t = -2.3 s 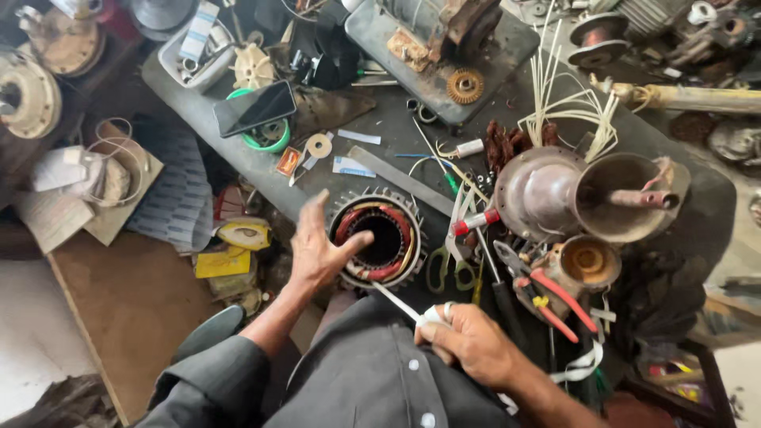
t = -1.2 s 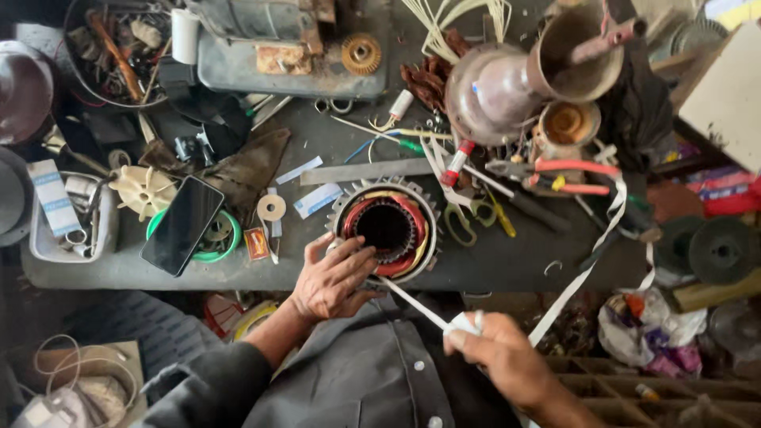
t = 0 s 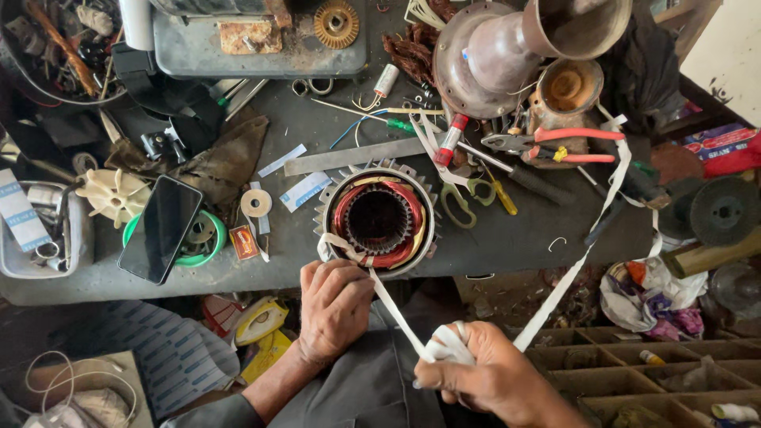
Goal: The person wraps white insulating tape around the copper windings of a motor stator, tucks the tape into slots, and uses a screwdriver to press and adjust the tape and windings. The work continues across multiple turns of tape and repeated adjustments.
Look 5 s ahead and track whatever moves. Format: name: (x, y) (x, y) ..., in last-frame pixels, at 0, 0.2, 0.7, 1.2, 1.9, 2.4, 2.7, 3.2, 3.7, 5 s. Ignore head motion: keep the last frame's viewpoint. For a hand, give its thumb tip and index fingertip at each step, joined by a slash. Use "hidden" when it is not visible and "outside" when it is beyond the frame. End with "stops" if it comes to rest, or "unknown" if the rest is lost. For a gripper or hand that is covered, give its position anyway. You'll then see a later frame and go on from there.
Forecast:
blue finned motor stator with copper windings: (378, 221) (372, 220) (369, 213) (369, 216) (372, 217) (384, 211) (384, 211) (383, 205) (374, 199) (400, 221)
long white insulating tape strip: (445, 346) (435, 343) (528, 304) (421, 313) (383, 283) (405, 259) (407, 252) (416, 254) (403, 249) (607, 168)
left hand: (371, 286)/(373, 284) (372, 294)/(381, 285) (368, 294)/(378, 287) (364, 296)/(376, 287) (374, 299)/(385, 290) (376, 262)/(387, 255) (384, 274)/(394, 261) (398, 247)/(394, 236) (385, 238)/(384, 238) (412, 287)/(419, 273)
right hand: (423, 371)/(432, 375) (416, 372)/(425, 375) (565, 281)/(558, 306) (431, 286)/(428, 268) (385, 289)/(381, 275) (407, 236)/(414, 228) (407, 232)/(414, 230) (417, 238)/(419, 226) (409, 240)/(404, 222) (604, 99)/(592, 88)

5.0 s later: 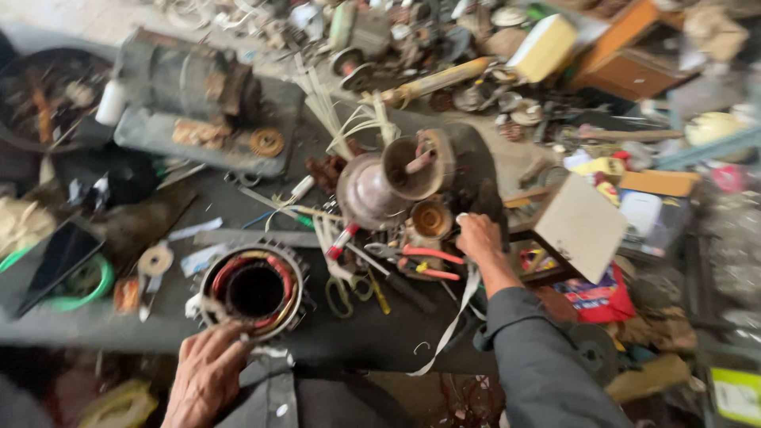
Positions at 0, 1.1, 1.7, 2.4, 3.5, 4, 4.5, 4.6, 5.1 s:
blue finned motor stator with copper windings: (253, 289) (231, 290) (234, 281) (231, 281) (241, 289) (243, 288) (239, 286) stops
long white insulating tape strip: (468, 285) (308, 341) (260, 337) (238, 325) (243, 296) (240, 296) (238, 305) (237, 304) (229, 295)
left hand: (247, 354)/(255, 340) (238, 365)/(243, 343) (233, 360)/(243, 337) (225, 367)/(234, 338) (223, 363)/(238, 345) (227, 364)/(241, 343) (224, 363)/(235, 340) (223, 367)/(235, 340) (222, 370)/(235, 340)
right hand: (466, 230)/(460, 220) (269, 320)/(269, 317) (264, 348)/(250, 335) (264, 329)/(268, 328) (272, 292)/(248, 285) (270, 293)/(244, 286) (261, 296)/(242, 296) (255, 295)/(239, 296) (233, 295)/(239, 298)

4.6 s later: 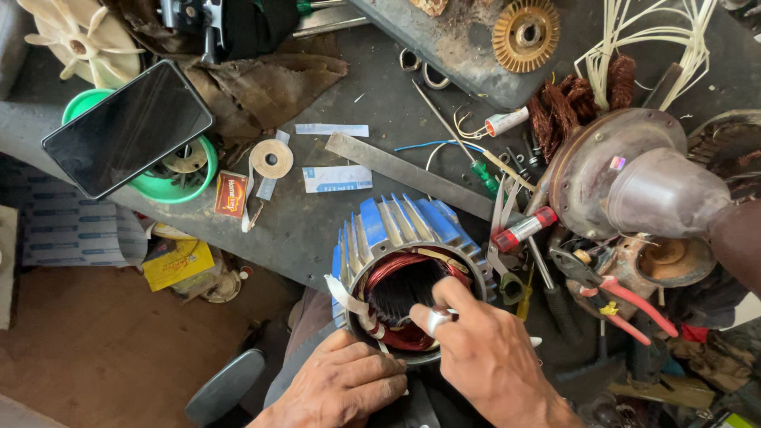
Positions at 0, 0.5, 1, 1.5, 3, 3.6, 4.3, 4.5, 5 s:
blue finned motor stator with copper windings: (410, 281) (413, 277) (411, 275) (417, 299) (427, 299) (421, 296) (428, 299) (425, 297) (420, 317)
long white insulating tape strip: (410, 320) (398, 293) (397, 275) (431, 319) (450, 305) (387, 371) outside outside outside
left hand: (382, 404)/(404, 380) (379, 407)/(406, 383) (376, 392)/(400, 373) (365, 371)/(381, 368) (382, 367)/(422, 354) (381, 356)/(407, 353) (390, 353)/(392, 332) (391, 348)/(384, 330) (409, 339)/(394, 327)
right hand: (440, 323)/(414, 308) (407, 303)/(409, 302) (408, 286)/(410, 288) (422, 269)/(408, 264) (422, 346)/(437, 327) outside outside outside (705, 391)/(724, 364)

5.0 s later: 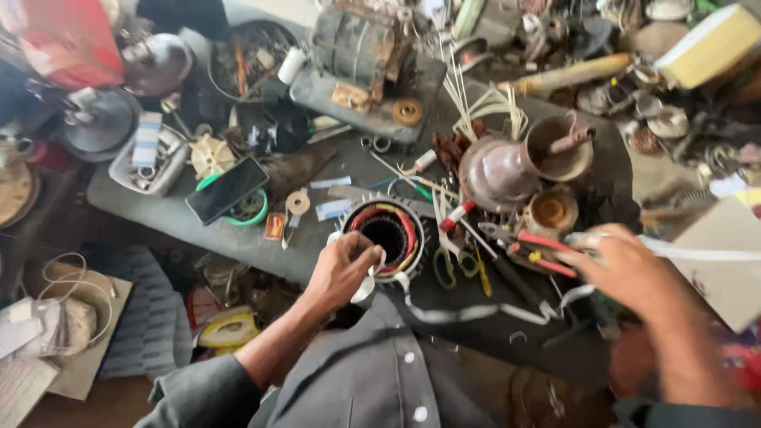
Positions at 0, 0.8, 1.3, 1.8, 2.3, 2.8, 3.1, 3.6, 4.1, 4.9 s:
blue finned motor stator with copper windings: (382, 237) (381, 228) (377, 223) (371, 224) (375, 226) (378, 224) (377, 226) (378, 225) (375, 228) (376, 232)
long white insulating tape strip: (523, 309) (427, 262) (413, 242) (421, 259) (408, 285) (406, 321) (406, 314) (419, 319) (421, 307) (425, 301)
left hand: (377, 248)/(371, 254) (401, 238)/(401, 226) (358, 258)/(368, 254) (355, 256)/(361, 260) (361, 261)/(364, 261) (371, 258)/(369, 255) (366, 259)/(365, 260) (366, 256)/(366, 255) (380, 267)/(369, 259) (368, 266)/(371, 264)
right hand: (572, 251)/(583, 240) (381, 265)/(388, 269) (382, 245)/(393, 241) (391, 266)/(403, 280) (386, 297)/(386, 283) (399, 343)/(398, 329) (393, 304)/(407, 297) (407, 319)/(413, 321) (414, 311)/(415, 324) (417, 305)/(418, 326)

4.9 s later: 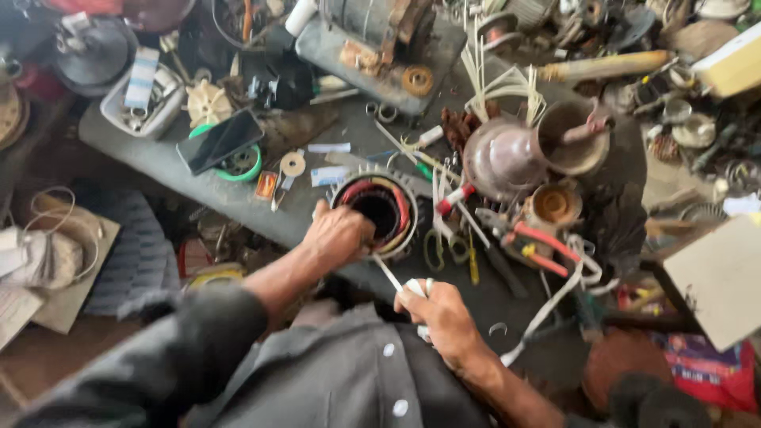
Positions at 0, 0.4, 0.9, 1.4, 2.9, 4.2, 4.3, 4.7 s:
blue finned motor stator with copper windings: (373, 214) (360, 215) (353, 204) (353, 200) (355, 204) (355, 204) (357, 211) (378, 218)
long white insulating tape strip: (414, 291) (389, 302) (375, 295) (408, 294) (360, 240) (545, 272) (536, 304) (553, 320)
left hand: (361, 248)/(365, 246) (358, 269)/(361, 253) (349, 264)/(353, 256) (350, 269)/(355, 258) (338, 253)/(350, 232) (350, 234)/(352, 236) (352, 238)/(353, 240) (355, 274)/(370, 257)
right hand: (405, 295)/(404, 315) (375, 312)/(387, 318) (380, 319)/(382, 301) (397, 247)/(403, 231) (360, 223)/(364, 217) (479, 261)/(481, 262) (554, 265)/(556, 265) (590, 263)/(592, 255)

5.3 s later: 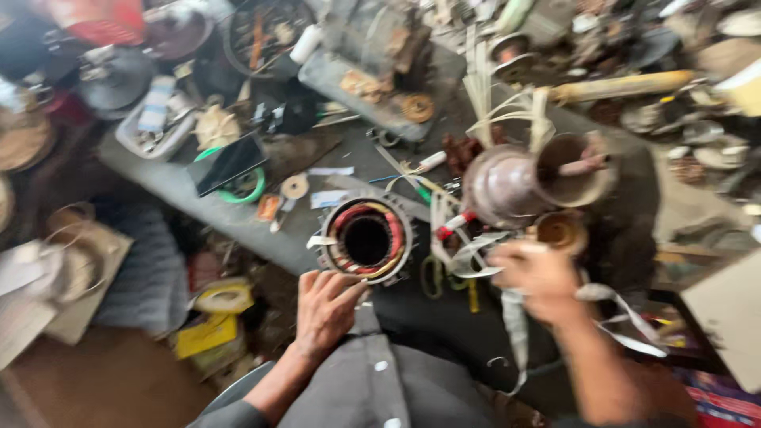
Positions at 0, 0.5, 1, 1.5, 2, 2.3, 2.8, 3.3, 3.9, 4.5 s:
blue finned motor stator with copper windings: (365, 238) (368, 238) (368, 238) (366, 235) (366, 224) (375, 234) stops
long white insulating tape strip: (505, 279) (434, 287) (387, 272) (385, 270) (373, 264) (387, 242) (388, 247) (390, 251) (379, 261) (377, 266)
left hand: (357, 294)/(366, 282) (360, 299)/(367, 289) (358, 299)/(368, 286) (361, 289)/(369, 273) (366, 286)/(373, 267) (369, 296)/(379, 281) (383, 292)/(386, 279) stops
right hand: (511, 272)/(500, 253) (402, 267)/(401, 269) (387, 264)/(383, 259) (395, 261)/(391, 265) (393, 273)/(384, 261) (402, 247)/(395, 239) (401, 250)/(394, 240) (405, 252)/(395, 243) (400, 252)/(390, 246) (401, 251)/(388, 249)

